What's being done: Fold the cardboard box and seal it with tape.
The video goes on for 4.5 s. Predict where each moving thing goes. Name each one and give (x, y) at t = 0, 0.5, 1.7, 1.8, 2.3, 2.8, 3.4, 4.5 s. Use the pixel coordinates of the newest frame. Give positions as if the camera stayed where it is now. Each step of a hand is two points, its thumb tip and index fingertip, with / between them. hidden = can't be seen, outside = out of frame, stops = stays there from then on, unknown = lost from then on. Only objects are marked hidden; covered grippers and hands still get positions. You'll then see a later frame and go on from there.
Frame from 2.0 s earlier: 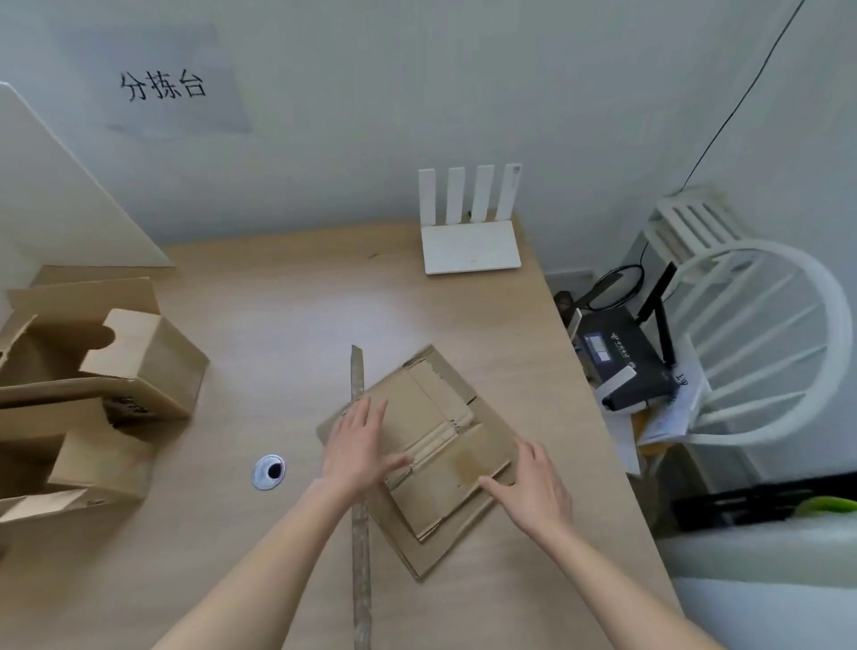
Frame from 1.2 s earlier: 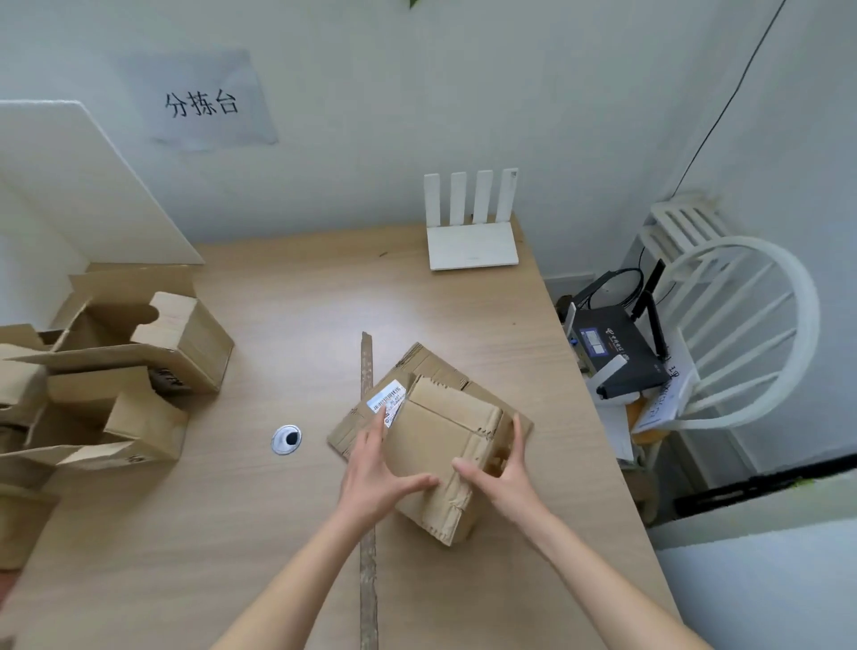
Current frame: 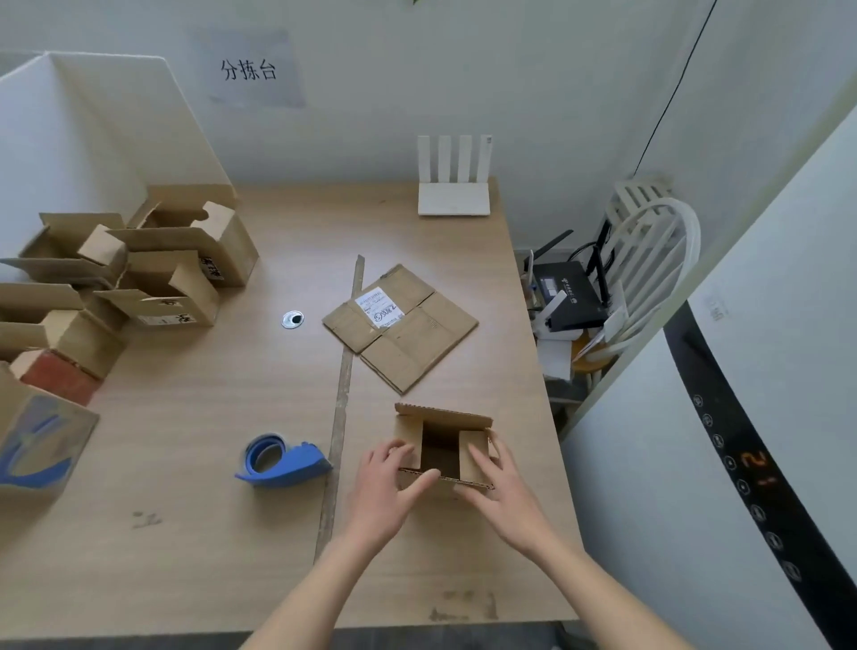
small cardboard box: (443, 448) (441, 459) (412, 479) (407, 479) (409, 482) (412, 500) (420, 499) (417, 505)
blue tape dispenser: (281, 462) (281, 462) (281, 462) (276, 461) (309, 458) (393, 468) (401, 468) (405, 468)
left hand: (434, 466)/(416, 447) (416, 464)/(411, 436) (372, 458)/(366, 431) (340, 471)/(325, 440) (323, 457)/(314, 434) (419, 448)/(420, 430) (429, 448)/(425, 429) (436, 452)/(415, 433)
right hand: (455, 484)/(465, 442) (468, 456)/(463, 434) (425, 483)/(430, 439) (426, 482)/(430, 440) (427, 480)/(431, 439) (457, 475)/(435, 455) (451, 459)/(449, 463) (445, 457)/(455, 458)

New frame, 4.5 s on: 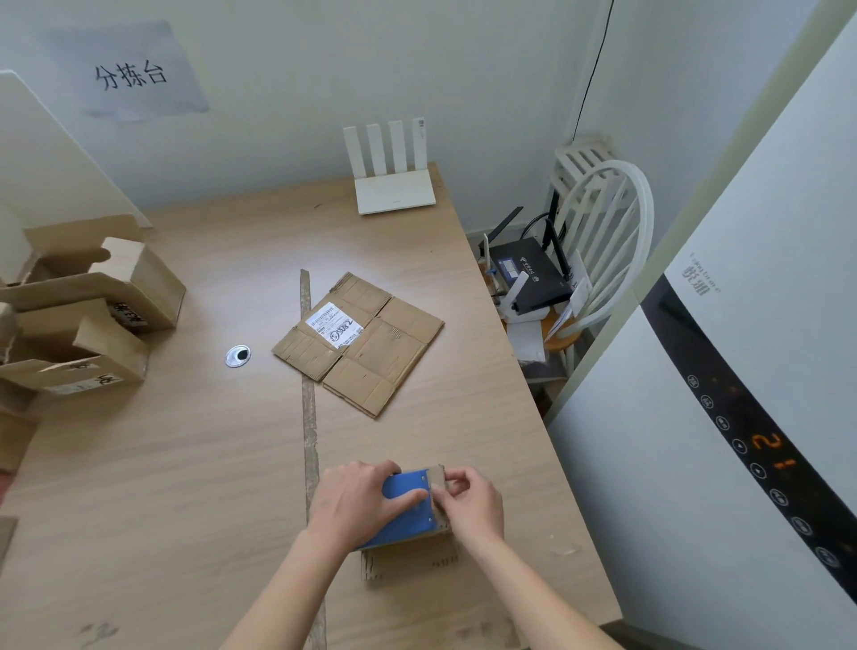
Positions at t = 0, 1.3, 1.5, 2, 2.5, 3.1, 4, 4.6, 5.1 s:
small cardboard box: (412, 547) (377, 536) (380, 538) (376, 536) (387, 531) (373, 535) stops
blue tape dispenser: (391, 509) (270, 563) (288, 551) (261, 541) (261, 549) (257, 551) (171, 524) (36, 358) (216, 589)
left hand: (423, 489)/(395, 466) (306, 536)/(269, 540) (313, 524)/(290, 535) (281, 558)/(266, 514) (364, 516)/(355, 481) (328, 529)/(303, 495) (209, 503)/(232, 427) (118, 297)/(196, 217) (274, 541)/(275, 513)
right hand: (433, 484)/(445, 484) (415, 494)/(425, 491) (417, 493)/(427, 490) (416, 495)/(428, 493) (427, 526)/(423, 497) (391, 562)/(395, 511) (272, 457)/(276, 448) (282, 270)/(285, 284) (448, 487)/(451, 498)

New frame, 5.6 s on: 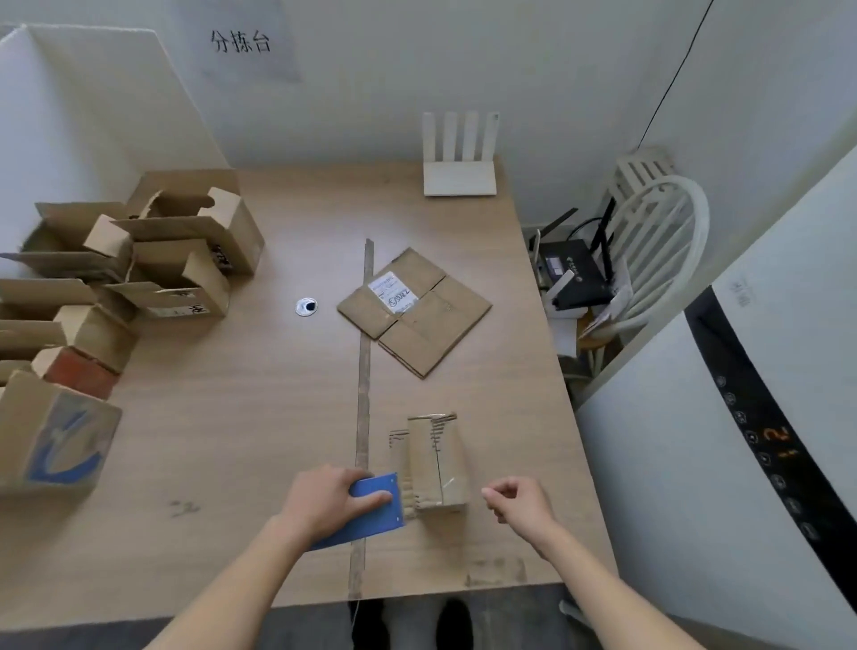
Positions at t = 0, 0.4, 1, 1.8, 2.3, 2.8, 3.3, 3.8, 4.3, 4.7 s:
small cardboard box: (433, 465) (433, 465) (428, 463) (423, 468) (411, 464) (413, 461) (425, 467) (426, 468) (444, 473) (426, 458)
blue tape dispenser: (359, 511) (370, 501) (362, 503) (351, 497) (317, 483) stops
left hand: (387, 488)/(373, 479) (397, 485)/(372, 475) (386, 487)/(373, 465) (380, 488)/(360, 488) (338, 508)/(326, 471) (393, 487)/(393, 453) (422, 526)/(423, 476) (419, 491)/(428, 461) (439, 480)/(431, 424) (423, 457)/(395, 423)
right hand: (484, 496)/(486, 501) (471, 489)/(468, 491) (415, 486)/(472, 449) (413, 491)/(467, 448) (404, 490)/(449, 441) (392, 504)/(444, 446) (445, 516)/(446, 452) (446, 509)/(445, 456) (463, 479)/(479, 445) (439, 456)/(444, 426)

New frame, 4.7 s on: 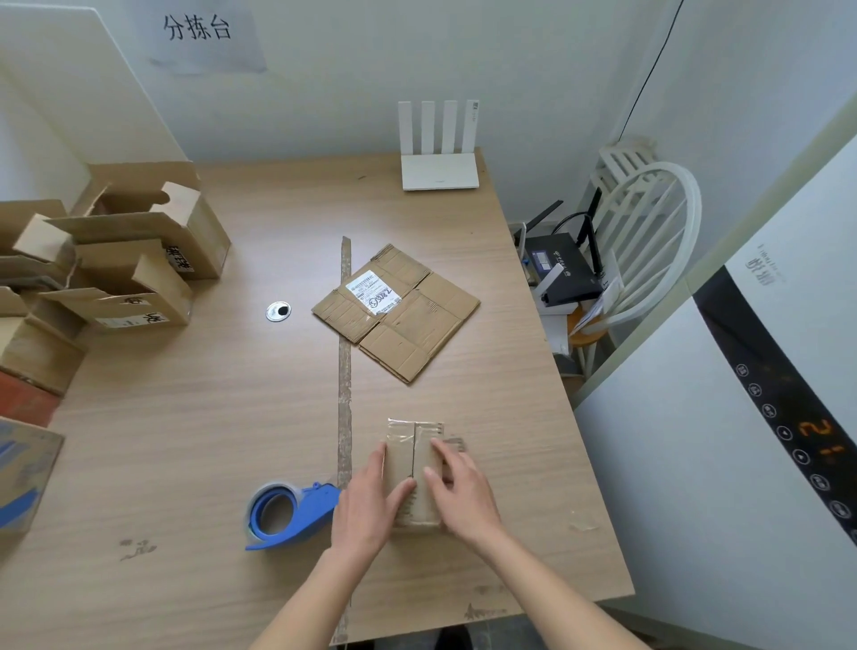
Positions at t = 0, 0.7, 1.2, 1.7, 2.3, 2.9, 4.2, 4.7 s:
blue tape dispenser: (288, 515) (294, 508) (288, 488) (299, 479) (284, 543) (326, 526) (336, 512) (315, 523)
left hand: (412, 473)/(379, 435) (333, 507)/(312, 473) (317, 483)/(313, 436) (339, 468)/(339, 419) (329, 520)/(320, 492) (358, 508)/(332, 500) (371, 497)/(337, 494) (356, 500)/(340, 502)
right hand: (430, 471)/(435, 436) (421, 465)/(420, 425) (343, 443)/(333, 423) (370, 436)/(373, 426) (450, 518)/(457, 516) (449, 504)/(445, 502) (389, 490)/(443, 447) (389, 487)/(448, 449)

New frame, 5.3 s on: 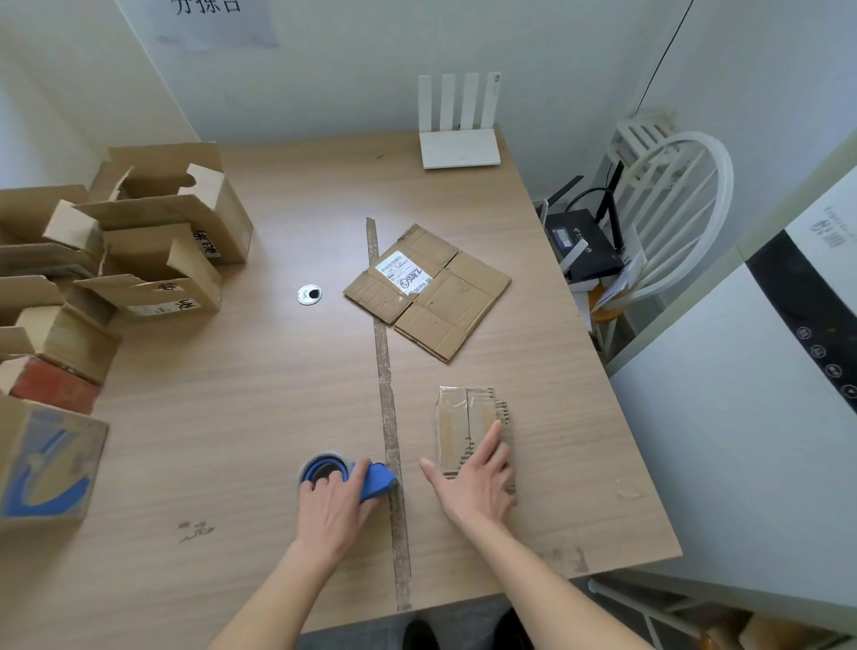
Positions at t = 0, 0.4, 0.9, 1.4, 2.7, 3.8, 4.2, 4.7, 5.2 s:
small cardboard box: (470, 436) (468, 434) (466, 431) (470, 428) (216, 212) (156, 322) (147, 324) stops
left hand: (378, 511)/(360, 474) (452, 481)/(454, 429) (460, 484)/(454, 436) (467, 465)/(439, 395) (173, 241)/(5, 128) (62, 327)/(41, 291) (76, 320)/(61, 289) (250, 255)/(240, 229) (393, 276)/(374, 251)
right hand: (433, 451)/(503, 425) (471, 469)/(470, 420) (466, 479)/(467, 429) (480, 457)/(486, 414) (243, 257)/(254, 169) (164, 344)/(165, 308) (158, 336)/(164, 296) (338, 271)/(359, 241) (464, 311)/(496, 294)

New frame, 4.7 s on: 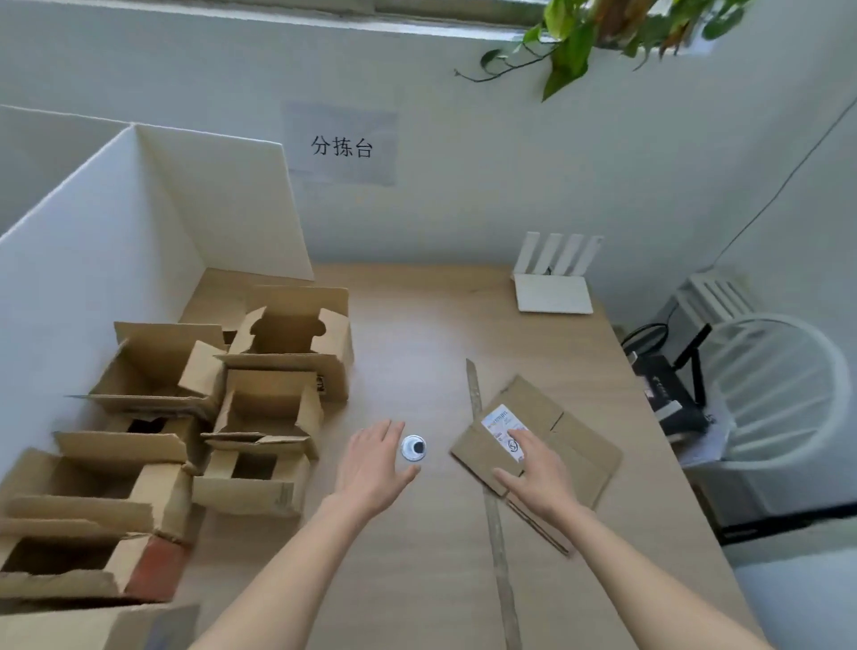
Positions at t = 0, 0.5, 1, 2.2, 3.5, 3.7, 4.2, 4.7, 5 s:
cardboard box with white label: (538, 458) (538, 458) (555, 468) outside outside outside outside outside outside
left hand: (419, 455)/(403, 416) (530, 459)/(503, 422) (539, 459)/(497, 420) outside/(758, 594) outside outside outside outside outside
right hand: (495, 469)/(510, 429) (600, 505)/(623, 481) (590, 472)/(623, 460) outside outside outside outside outside outside

